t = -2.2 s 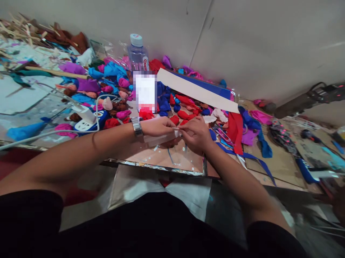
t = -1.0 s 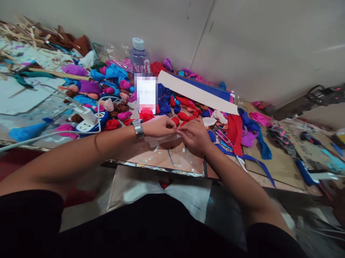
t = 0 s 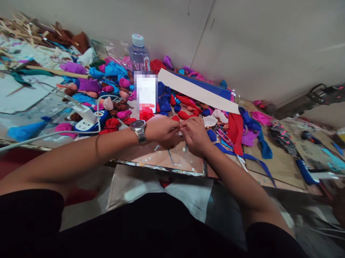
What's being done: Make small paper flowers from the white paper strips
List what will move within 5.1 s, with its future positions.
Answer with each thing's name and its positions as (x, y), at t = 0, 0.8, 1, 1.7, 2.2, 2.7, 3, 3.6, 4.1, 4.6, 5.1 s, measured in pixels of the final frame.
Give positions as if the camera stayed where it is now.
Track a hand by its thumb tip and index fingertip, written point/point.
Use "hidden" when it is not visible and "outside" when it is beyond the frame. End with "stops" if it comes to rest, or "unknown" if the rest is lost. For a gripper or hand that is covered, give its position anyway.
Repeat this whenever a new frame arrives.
white paper strip twisted into a flower: (180, 130) (181, 130) (180, 132) (180, 129) (180, 127) (181, 130) (180, 132) (179, 133) (171, 137) (166, 139) (167, 137)
left hand: (178, 130)/(174, 131) (178, 132)/(174, 132) (179, 132)/(174, 133) (175, 130)/(172, 132) (170, 124)/(171, 127) (173, 127)/(173, 130) (179, 131)/(174, 133) (175, 131)/(170, 135) (179, 133)/(170, 136) (179, 133)/(173, 136) (176, 130)/(173, 134)

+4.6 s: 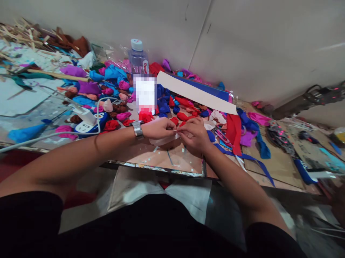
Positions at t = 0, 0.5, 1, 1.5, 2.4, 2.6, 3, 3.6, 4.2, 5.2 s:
white paper strip twisted into a flower: (164, 140) (166, 138) (164, 139) (177, 134) (166, 141) (165, 140) (166, 139) (178, 133) (165, 140) (177, 134)

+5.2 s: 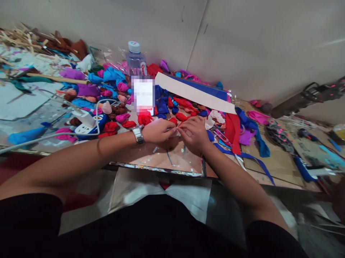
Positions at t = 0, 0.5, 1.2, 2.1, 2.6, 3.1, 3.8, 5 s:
white paper strip twisted into a flower: (176, 135) (171, 137) (167, 138) (176, 133) (179, 132) (180, 131) (179, 132) (177, 131)
left hand: (178, 131)/(170, 136) (180, 133)/(171, 138) (179, 129)/(172, 136) (179, 129)/(172, 133) (179, 131)/(173, 133) (178, 130)/(173, 132) (176, 129)/(175, 130) (170, 130)/(172, 131)

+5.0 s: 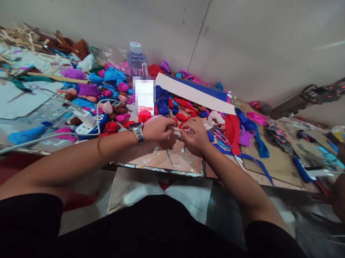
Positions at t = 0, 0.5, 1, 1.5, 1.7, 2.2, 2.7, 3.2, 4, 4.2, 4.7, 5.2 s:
left hand: (170, 131)/(172, 131) (169, 132)/(171, 134) (169, 134)/(171, 135) (177, 133)/(171, 137) (179, 133)/(170, 136) (179, 134)/(171, 138) (179, 132)/(173, 137) (180, 132)/(173, 136) (176, 131)/(172, 134) (178, 130)/(175, 133) (176, 131)/(173, 132) (176, 132)/(174, 132)

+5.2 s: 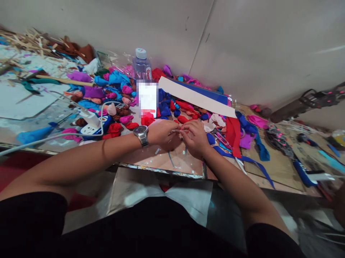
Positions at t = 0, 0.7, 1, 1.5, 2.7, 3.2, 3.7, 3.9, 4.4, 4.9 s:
white paper strip twisted into a flower: (180, 133) (180, 135) (180, 136) (180, 131) (175, 110) (177, 115) (177, 127) (180, 132) stops
crumpled white paper offcut: hidden hidden hidden hidden (185, 114) (189, 117) (191, 127) (209, 123) stops
left hand: (177, 134)/(175, 134) (181, 133)/(174, 136) (179, 133)/(173, 137) (179, 130)/(173, 134) (174, 110)/(174, 116) (176, 117)/(176, 120) (176, 127)/(172, 131) (176, 130)/(174, 132) (176, 131)/(173, 133) (178, 132)/(177, 133)
right hand: (180, 132)/(181, 132) (181, 132)/(181, 133) (180, 132)/(181, 133) (181, 130)/(182, 132) (188, 124)/(190, 118) (199, 121)/(196, 118) (196, 127)/(188, 120) (183, 132)/(179, 127) (179, 132)/(179, 131) (181, 132)/(181, 132)

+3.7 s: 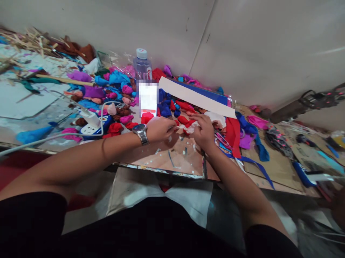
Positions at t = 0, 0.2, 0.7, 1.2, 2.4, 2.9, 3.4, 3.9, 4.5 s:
white paper strip twisted into a flower: (177, 128) (180, 132) stops
crumpled white paper offcut: (191, 128) (210, 123) stops
left hand: (177, 128)/(172, 131) (176, 130)/(174, 132) (177, 131)/(174, 133) (179, 132)/(177, 133) (182, 132)/(176, 137) (183, 130)/(177, 139) (181, 132)/(176, 135) stops
right hand: (196, 127)/(188, 120) (183, 132)/(179, 127) (179, 132)/(180, 131) stops

